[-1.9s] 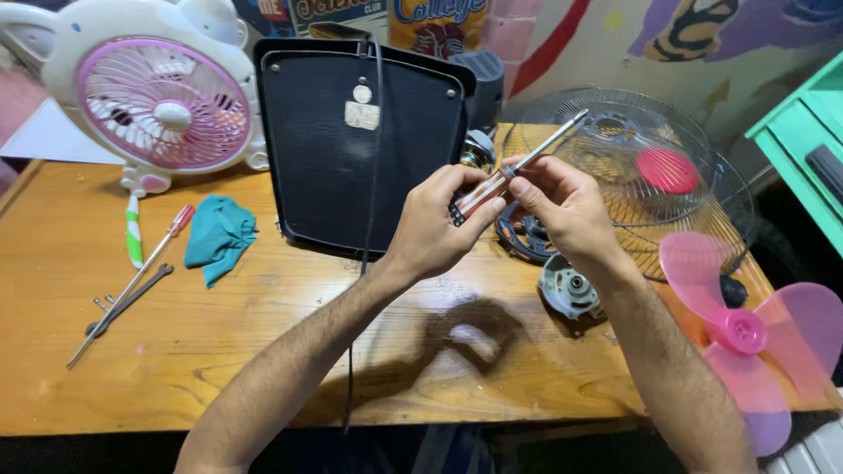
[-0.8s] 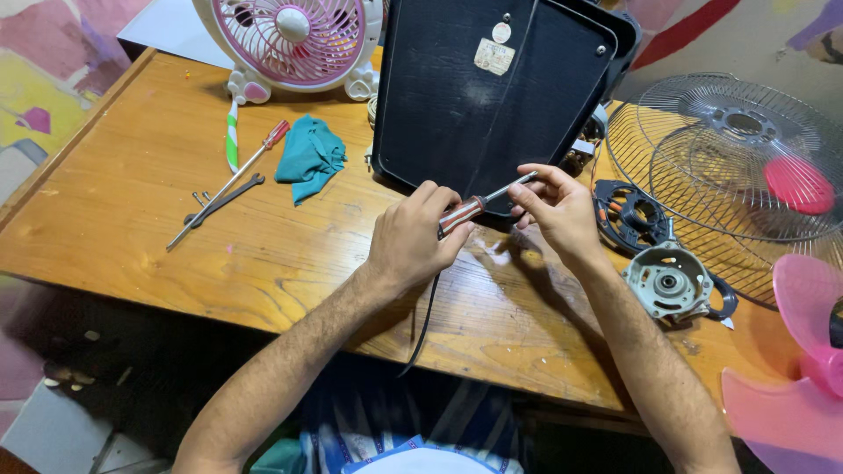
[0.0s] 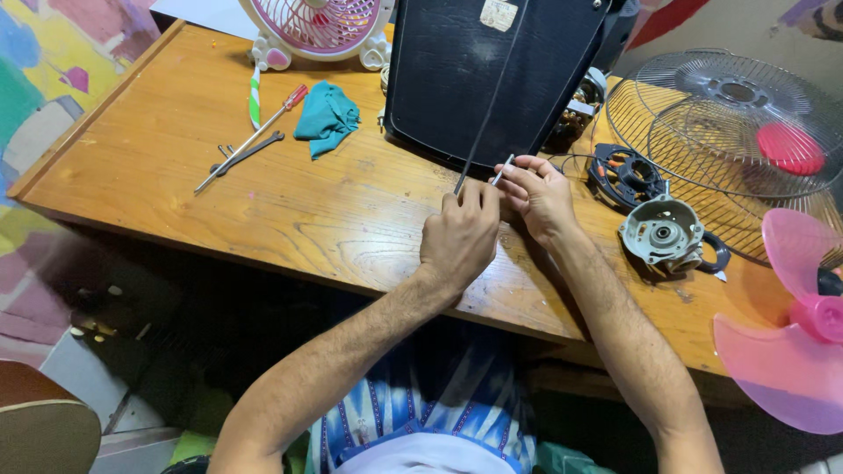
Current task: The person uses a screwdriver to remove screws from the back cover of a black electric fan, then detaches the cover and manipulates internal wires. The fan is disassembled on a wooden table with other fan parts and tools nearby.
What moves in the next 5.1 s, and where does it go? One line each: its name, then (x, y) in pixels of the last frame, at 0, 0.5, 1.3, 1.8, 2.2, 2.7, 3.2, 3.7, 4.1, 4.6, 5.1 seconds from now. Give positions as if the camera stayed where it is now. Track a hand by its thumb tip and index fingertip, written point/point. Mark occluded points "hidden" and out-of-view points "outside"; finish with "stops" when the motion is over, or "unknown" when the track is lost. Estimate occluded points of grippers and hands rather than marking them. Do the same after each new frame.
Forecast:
screwdriver with stars-and-stripes handle: (489, 188) (493, 191) (496, 190) (498, 188) (499, 188) (499, 186) (501, 182) (498, 185) (489, 203) stops
left hand: (481, 210)/(475, 197) (487, 204)/(479, 194) (494, 200)/(480, 200) (496, 205)/(484, 202) (499, 205)/(487, 202) (505, 198)/(479, 199) (497, 201)/(484, 198) (501, 191)/(484, 203) (502, 205)/(495, 218) (500, 201)/(492, 214) (492, 183)/(507, 199)
right hand: (509, 167)/(518, 158) (513, 172)/(509, 170) (513, 175)/(507, 172) (514, 178)/(508, 172) (517, 174)/(514, 172) (517, 165)/(521, 155) (518, 169)/(523, 153) (519, 169)/(520, 157) (517, 168)/(525, 155) (516, 167)/(518, 158) (516, 168)/(517, 160)

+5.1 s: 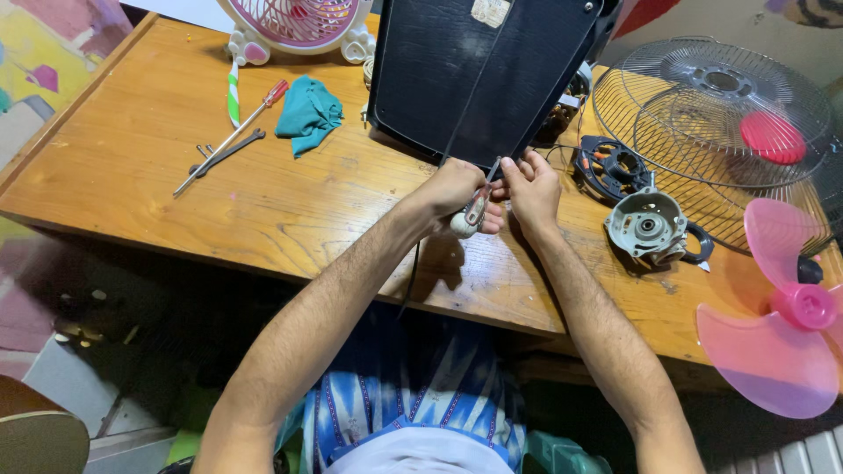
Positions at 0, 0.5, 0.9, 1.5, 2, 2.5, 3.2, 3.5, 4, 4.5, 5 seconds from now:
screwdriver with stars-and-stripes handle: (479, 200) (479, 198) (479, 194) (494, 186) (492, 192) (481, 195) (491, 200) (492, 200) (493, 198) (498, 192) (499, 180)
left hand: (481, 177)/(496, 193) (483, 180)/(497, 194) (483, 170)/(492, 177) (467, 193)/(474, 159) (481, 189)/(489, 156) (491, 186)/(498, 151) (495, 177)/(492, 150) stops
right hand: (505, 160)/(506, 152) (488, 231)/(490, 198) (475, 224)/(476, 192) (482, 223)/(469, 212) (467, 228)/(463, 216) (471, 240)/(452, 224) (479, 245)/(463, 236) (486, 249)/(473, 233) (484, 245)/(468, 231) (495, 222)/(473, 222) (493, 219)/(484, 211)

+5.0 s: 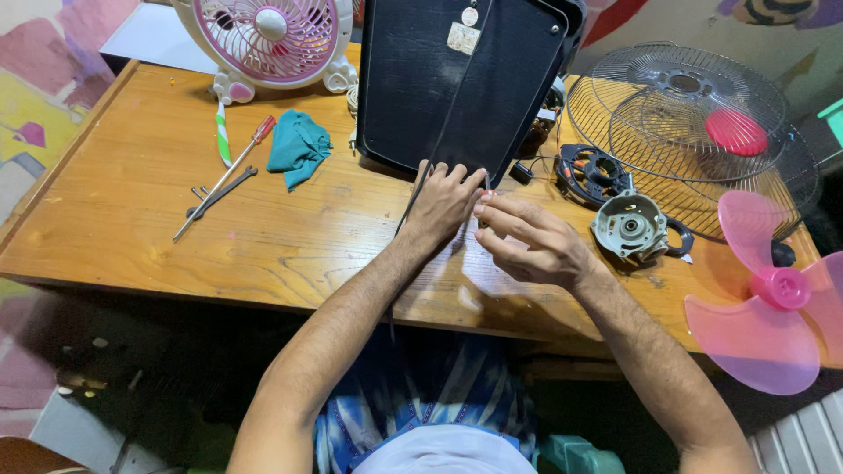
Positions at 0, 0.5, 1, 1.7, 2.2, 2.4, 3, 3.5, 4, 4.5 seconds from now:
screwdriver with stars-and-stripes handle: (490, 200) (497, 201) (490, 202) (492, 192) (499, 190) (493, 195) (490, 187) (499, 182) (497, 185) (507, 175)
left hand: (484, 191)/(481, 168) (474, 195)/(480, 170) (478, 194)/(478, 169) (475, 195)/(480, 170) (472, 195)/(479, 169) (474, 193)/(479, 170) (476, 191)/(479, 168) (475, 191)/(480, 168) (482, 188)/(488, 167) (482, 174)/(485, 174)
right hand: (488, 237)/(479, 231) (506, 234)/(493, 223) (492, 222)/(474, 221) (489, 221)/(489, 203) (490, 220)/(491, 205) (498, 213)/(484, 210) (502, 203)/(482, 184) (481, 209)/(484, 183) (498, 211)/(490, 195) (520, 198)/(510, 176)

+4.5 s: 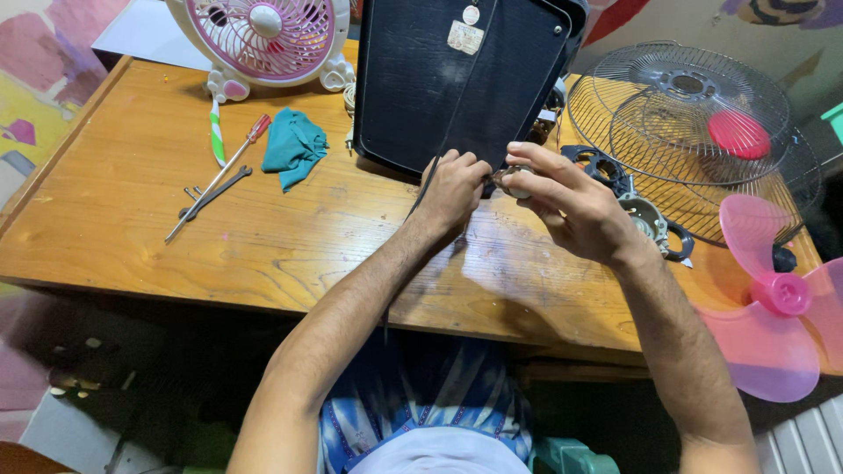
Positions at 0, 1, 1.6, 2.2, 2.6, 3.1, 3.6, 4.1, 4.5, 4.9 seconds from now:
right hand: (520, 203)/(510, 180) (515, 197)/(509, 176) (502, 207)/(502, 188) (501, 219)/(511, 193) (549, 186)/(535, 175) (521, 204)/(531, 178) (521, 212)/(530, 182) (543, 190)/(534, 173) (525, 196)/(527, 173) (508, 208)/(513, 182)

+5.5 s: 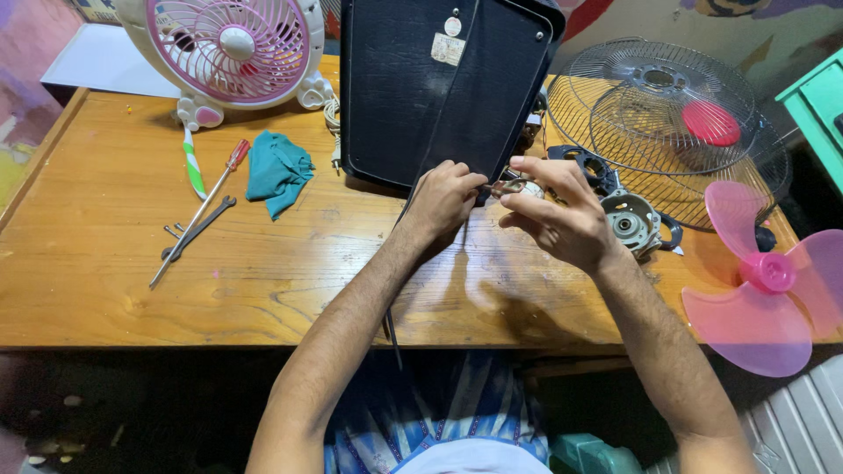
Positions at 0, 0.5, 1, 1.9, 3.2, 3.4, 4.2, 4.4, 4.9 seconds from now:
screwdriver with stars-and-stripes handle: (506, 188) (494, 186) (510, 195) (587, 143) outside outside outside outside (818, 113)
left hand: (477, 192)/(482, 183) (477, 189)/(479, 183) (484, 185)/(480, 184) (482, 195)/(475, 188) (690, 206)/(685, 193) (694, 213)/(697, 201) (684, 230)/(676, 217) (693, 230)/(681, 219) (754, 170)/(728, 162)
right hand: (498, 223)/(500, 198) (517, 204)/(502, 183) (494, 225)/(509, 197) (606, 151)/(634, 117) outside outside outside outside outside

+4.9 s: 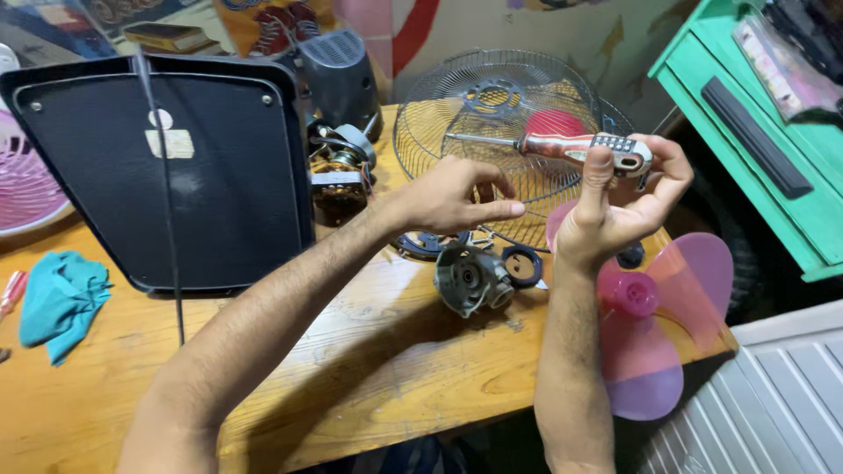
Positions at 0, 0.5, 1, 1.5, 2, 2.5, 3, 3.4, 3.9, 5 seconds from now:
screwdriver with stars-and-stripes handle: (553, 146) (407, 150) (325, 143) (300, 140) (294, 147) (271, 152) (252, 147) (260, 150) (244, 143) (241, 133)
left hand: (519, 214)/(508, 200) (375, 126)/(399, 150) (273, 139)/(257, 129) (267, 124)/(241, 79) (277, 128)/(256, 88) (271, 119)/(260, 112) (283, 129)/(280, 118) (288, 127)/(283, 120) (285, 125)/(274, 119) (276, 126)/(271, 112)
right hand: (601, 152)/(646, 146) (435, 165)/(451, 144) (339, 163)/(353, 134) (317, 155)/(326, 129) (312, 160)/(318, 134) (285, 168)/(282, 139) (234, 162)/(278, 149) (251, 174)/(284, 153) (250, 174)/(233, 141) (230, 164)/(242, 76)

